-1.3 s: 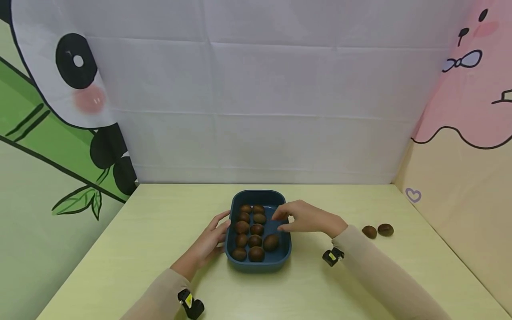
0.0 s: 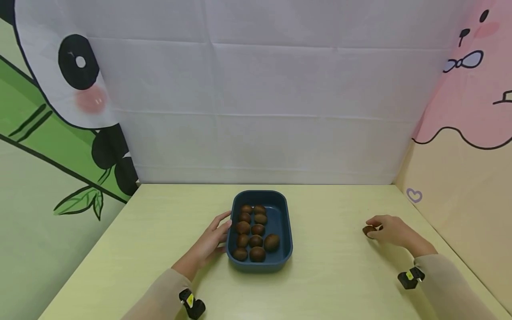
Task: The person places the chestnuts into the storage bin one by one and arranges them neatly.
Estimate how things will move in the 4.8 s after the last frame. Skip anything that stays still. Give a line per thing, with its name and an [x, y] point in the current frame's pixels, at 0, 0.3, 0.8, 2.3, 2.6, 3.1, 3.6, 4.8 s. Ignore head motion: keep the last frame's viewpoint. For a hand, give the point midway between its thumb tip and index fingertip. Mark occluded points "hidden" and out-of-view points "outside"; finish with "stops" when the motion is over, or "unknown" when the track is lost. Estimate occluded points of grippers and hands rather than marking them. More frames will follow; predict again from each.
brown chestnut: [369, 231] [367, 231] [365, 232] [290, 215] [276, 219] [274, 228] stops
right hand: [359, 229] [356, 232] [354, 233] [280, 217] [266, 222] [265, 229] [264, 228] [296, 215]

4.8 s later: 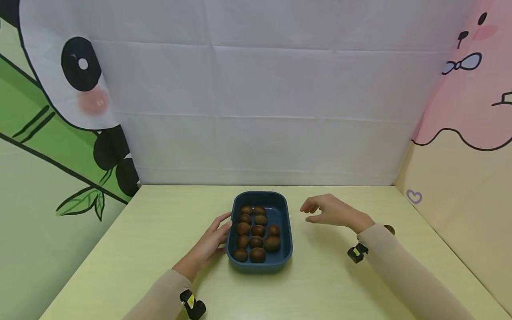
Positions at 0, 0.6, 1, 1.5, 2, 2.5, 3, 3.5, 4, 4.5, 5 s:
brown chestnut: [388, 230] [388, 230] [386, 232] [384, 232] [360, 222] [322, 211] [283, 206] [274, 213] [274, 218] stops
right hand: [296, 216] [360, 224] [372, 230] [371, 230] [348, 223] [311, 213] [273, 207] [264, 214] [265, 219] [264, 219] [265, 215]

